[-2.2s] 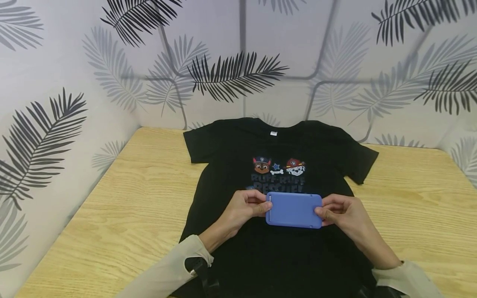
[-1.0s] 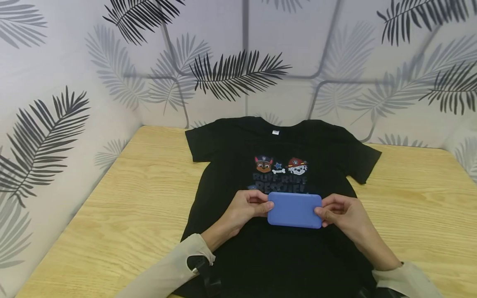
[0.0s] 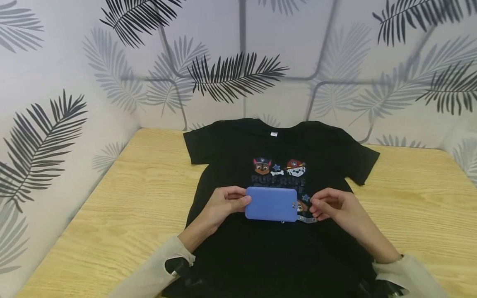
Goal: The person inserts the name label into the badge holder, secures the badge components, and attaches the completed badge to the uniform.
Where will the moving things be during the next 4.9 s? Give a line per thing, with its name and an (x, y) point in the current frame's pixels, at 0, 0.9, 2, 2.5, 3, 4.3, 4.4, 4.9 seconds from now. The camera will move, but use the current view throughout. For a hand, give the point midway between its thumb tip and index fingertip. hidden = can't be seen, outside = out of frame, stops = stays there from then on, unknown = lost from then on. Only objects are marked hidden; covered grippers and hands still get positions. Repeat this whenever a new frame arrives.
blue plastic badge holder: (271, 204) (267, 208) (278, 201) (277, 200) (276, 198) (283, 198) (284, 198) (292, 210)
clear strap clip with safety pin: (300, 219) (299, 214) (318, 200) (317, 196) (318, 199) (317, 193) (317, 192) (313, 194)
right hand: (307, 197) (290, 209) (313, 189) (318, 189) (318, 192) (318, 185) (318, 183) (312, 180)

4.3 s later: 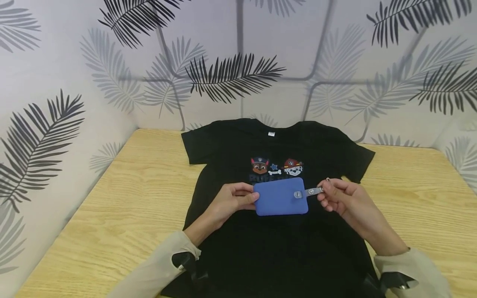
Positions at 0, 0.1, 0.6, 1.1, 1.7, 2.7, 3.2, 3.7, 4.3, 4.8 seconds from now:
blue plastic badge holder: (281, 197) (282, 197) (289, 208) (298, 203) (298, 209) (294, 210) (292, 214) (293, 215) (293, 219) (288, 219)
clear strap clip with safety pin: (314, 191) (314, 190) (310, 192) (311, 187) (305, 189) (299, 185) (297, 183) stops
left hand: (258, 191) (259, 193) (265, 201) (281, 195) (298, 198) (295, 194) (293, 189) stops
right hand: (315, 183) (315, 181) (309, 178) (308, 169) (299, 170) (293, 171) (291, 171) stops

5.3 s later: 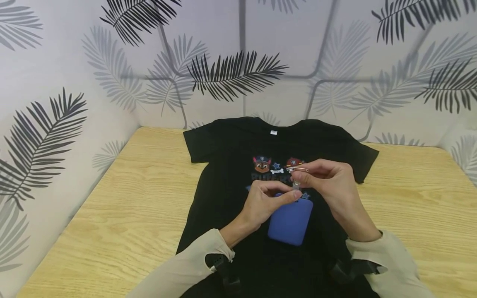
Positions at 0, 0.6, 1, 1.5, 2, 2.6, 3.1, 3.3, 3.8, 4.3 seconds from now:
blue plastic badge holder: (291, 220) (292, 222) (292, 229) (290, 234) (284, 224) (300, 212) (294, 213) (294, 216) (298, 216) (299, 219)
left hand: (294, 190) (294, 188) (294, 190) (291, 195) (293, 190) (287, 177) (292, 167) stops
right hand: (291, 170) (295, 166) (296, 162) (293, 170) (299, 169) (302, 166) stops

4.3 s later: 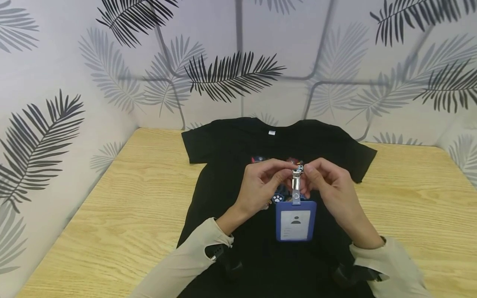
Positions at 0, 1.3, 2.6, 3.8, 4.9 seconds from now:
blue plastic badge holder: (296, 221) (288, 226) (290, 193) (288, 195) (291, 198)
clear strap clip with safety pin: (297, 184) (289, 186) (293, 160) (286, 164) (293, 169)
left hand: (290, 169) (285, 171) (287, 150) (281, 154) (291, 159)
right hand: (300, 170) (294, 172) (312, 150) (303, 161) (310, 163)

